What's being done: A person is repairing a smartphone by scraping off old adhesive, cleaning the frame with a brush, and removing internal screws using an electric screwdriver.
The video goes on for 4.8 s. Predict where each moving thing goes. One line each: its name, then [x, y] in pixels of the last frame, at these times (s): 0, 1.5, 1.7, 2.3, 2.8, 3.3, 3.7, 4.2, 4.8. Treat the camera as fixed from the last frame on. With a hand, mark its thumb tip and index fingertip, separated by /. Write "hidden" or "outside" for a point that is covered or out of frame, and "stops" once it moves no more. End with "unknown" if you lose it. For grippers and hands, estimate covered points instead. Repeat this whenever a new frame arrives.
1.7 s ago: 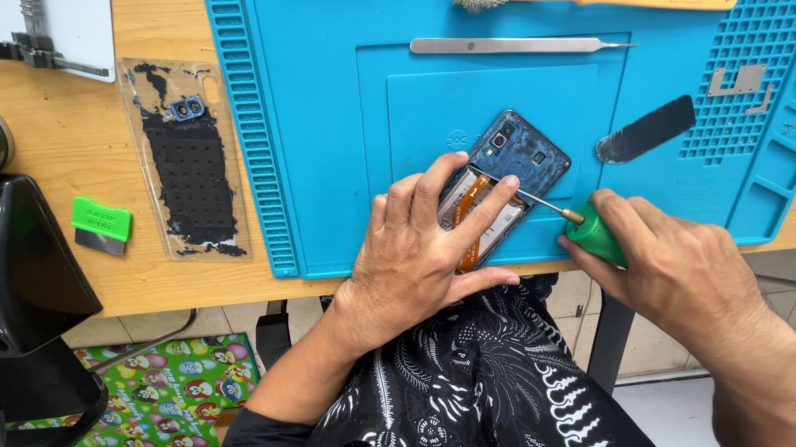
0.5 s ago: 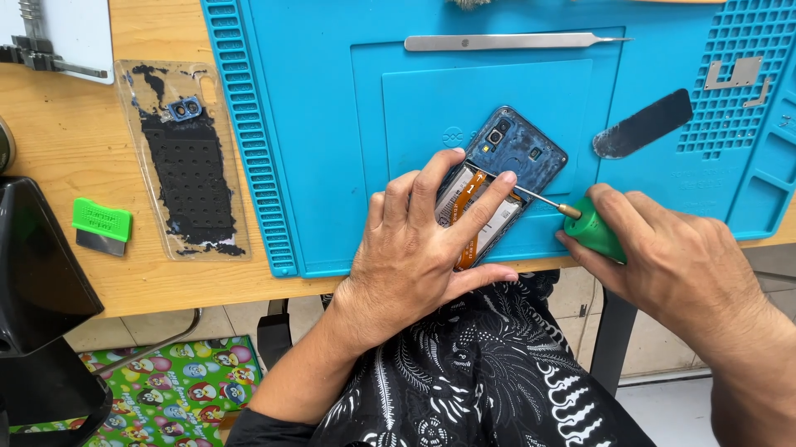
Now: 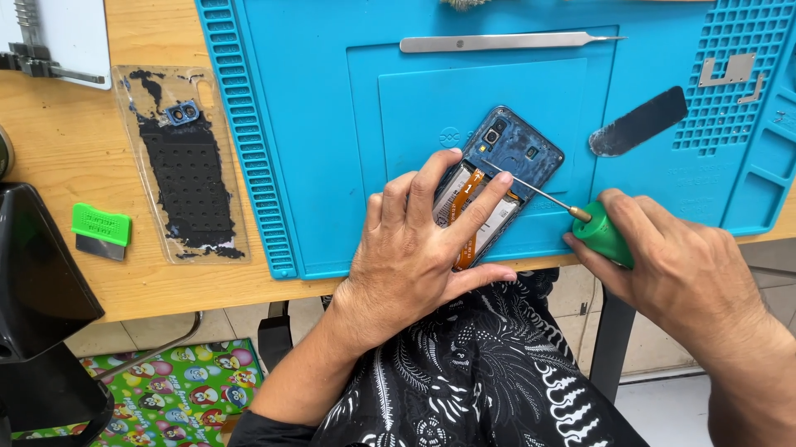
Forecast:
green rotary glue remover tool: [603, 236] [599, 235] [601, 234] [604, 238] [648, 262] [601, 338] [560, 340] [614, 352] [435, 424]
blue opened smartphone with orange flex cables: [494, 189] [494, 189] [494, 189] [494, 189] [479, 197] [460, 199] stops
left hand: [522, 283]/[505, 175] [523, 282]/[506, 175] [523, 282]/[507, 175] [523, 283]/[507, 177] [503, 268]/[523, 181] [597, 343]/[588, 330] outside/[556, 430] [417, 229]/[424, 214] [440, 414]/[407, 332]
right hand: [571, 245]/[608, 202] [567, 240]/[607, 210] [569, 241]/[608, 208] [573, 244]/[608, 206] [593, 273]/[613, 218] [554, 337]/[553, 280] [517, 348]/[526, 281] [575, 339]/[571, 284] outside/[406, 405]

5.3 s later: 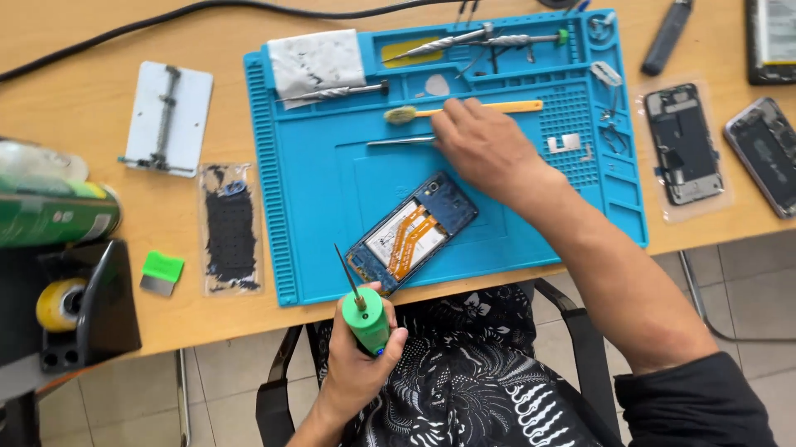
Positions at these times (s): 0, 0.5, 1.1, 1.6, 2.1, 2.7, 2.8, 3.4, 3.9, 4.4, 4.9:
green rotary glue remover tool: [367, 323] [433, 306] [464, 314] [473, 318] [503, 326] [390, 258] [344, 216] [318, 215] stops
blue opened smartphone with orange flex cables: [412, 235] [412, 235] [412, 235] [412, 235] [412, 235] [412, 235] [412, 235] [401, 221] [412, 233] stops
silver metal tweezers: [425, 139] [675, 217] [600, 246] [604, 248] [601, 229] [598, 207] [584, 208] [502, 240] [418, 254] [483, 223] [423, 64]
left hand: [404, 330]/[380, 289] [453, 323]/[442, 279] [479, 331]/[475, 289] [482, 336]/[481, 290] [509, 354]/[510, 306] [404, 274]/[387, 231] [363, 234]/[337, 193] [477, 262]/[456, 195] [303, 313]/[242, 283] [279, 356]/[285, 355] [294, 319]/[292, 327]
right hand: [440, 138]/[449, 135] [644, 221]/[645, 208] [588, 261]/[563, 236] [587, 262]/[570, 251] [720, 191]/[695, 198] [584, 217]/[576, 209] [570, 223]/[564, 212] [491, 254]/[502, 241] [445, 255]/[452, 240] [539, 202]/[526, 197] [464, 60]/[462, 55]

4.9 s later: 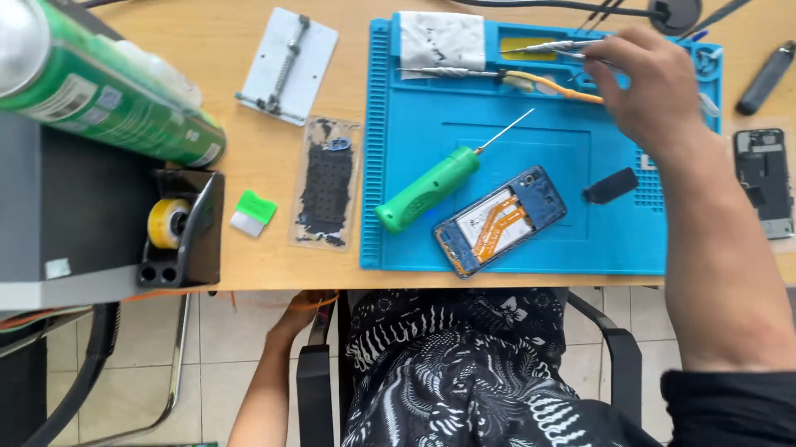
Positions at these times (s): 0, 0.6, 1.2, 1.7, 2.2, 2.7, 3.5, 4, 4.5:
green rotary glue remover tool: [429, 190] [429, 190] [571, 277] [654, 263] [637, 231] [637, 231] [633, 225] [639, 220] [649, 239]
blue opened smartphone with orange flex cables: [500, 221] [500, 221] [500, 221] [492, 223] [484, 220] stops
silver metal tweezers: [587, 52] [624, 38] [624, 38] hidden hidden hidden hidden hidden hidden
left hand: [322, 294]/[318, 301] [167, 350]/[167, 359] [569, 278]/[544, 241] [477, 279]/[449, 209] [466, 251]/[457, 190] [467, 243]/[452, 191] stops
right hand: [586, 63]/[584, 58] [585, 88]/[581, 85] [598, 307]/[562, 241] [671, 268]/[652, 231] [610, 248]/[628, 208] [618, 249]/[626, 207] [615, 243]/[610, 203] [618, 240]/[614, 198] [631, 259]/[626, 206]

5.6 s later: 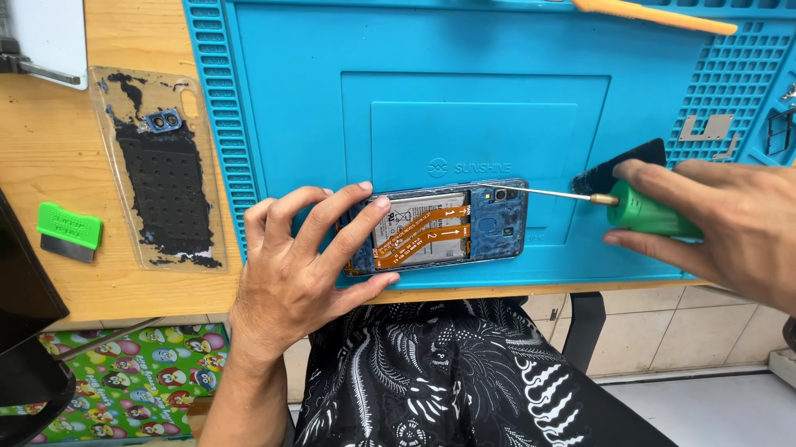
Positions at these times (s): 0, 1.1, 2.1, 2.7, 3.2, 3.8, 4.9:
green rotary glue remover tool: [653, 212] [640, 179] [666, 243] [689, 287] [597, 337] [243, 279] [274, 259]
left hand: [401, 271]/[382, 201] [400, 272]/[381, 201] [401, 275]/[385, 203] [397, 263]/[407, 227] [428, 313]/[416, 227] [318, 277]/[233, 221] [338, 268]/[300, 246]
right hand: [612, 244]/[621, 175] [612, 211]/[630, 158] [626, 267]/[648, 195] [745, 302]/[688, 221] [659, 372]/[602, 286] [344, 20]/outside outside

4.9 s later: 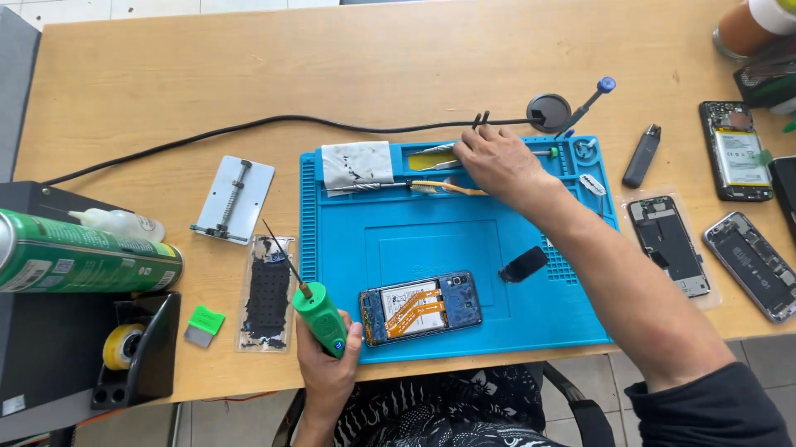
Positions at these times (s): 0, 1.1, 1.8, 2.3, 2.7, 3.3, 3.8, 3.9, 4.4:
silver metal tweezers: hidden [517, 271] [503, 266] [498, 267] [510, 263] [509, 270] [507, 265] [507, 267] [510, 258]
right hand: [472, 160]/[463, 151] [502, 263]/[491, 244] [465, 270]/[461, 271] [458, 274]/[455, 273] [470, 268]/[467, 271] stops

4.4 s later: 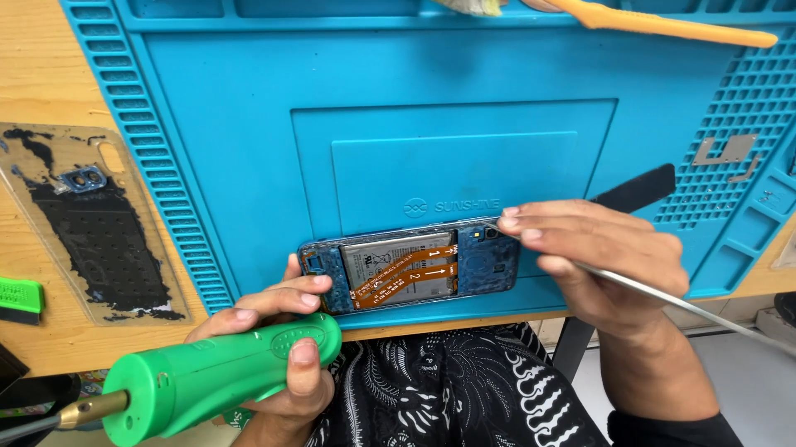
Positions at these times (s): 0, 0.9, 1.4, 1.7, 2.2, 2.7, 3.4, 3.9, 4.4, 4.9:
green rotary glue remover tool: [220, 376] [226, 378] [228, 373] [229, 373] [228, 376] [232, 375] stops
silver metal tweezers: [653, 293] [642, 311] [645, 334] [641, 332] [624, 316] [625, 324] [622, 319] [614, 315] [609, 308] [597, 316]
left hand: [298, 340]/[246, 322] [303, 340]/[252, 320] [307, 338]/[256, 317] [306, 341]/[257, 320] [308, 341]/[255, 320] [313, 339]/[260, 318] [311, 339]/[262, 316] [315, 339]/[262, 316] stops
right hand: [532, 260]/[519, 240] [530, 253]/[520, 240] [525, 261]/[516, 244] [513, 274]/[503, 254] [505, 265]/[496, 248] [497, 265]/[489, 251] [489, 261]/[482, 249] [482, 261]/[476, 250] [482, 264]/[475, 251] [476, 263]/[465, 248]

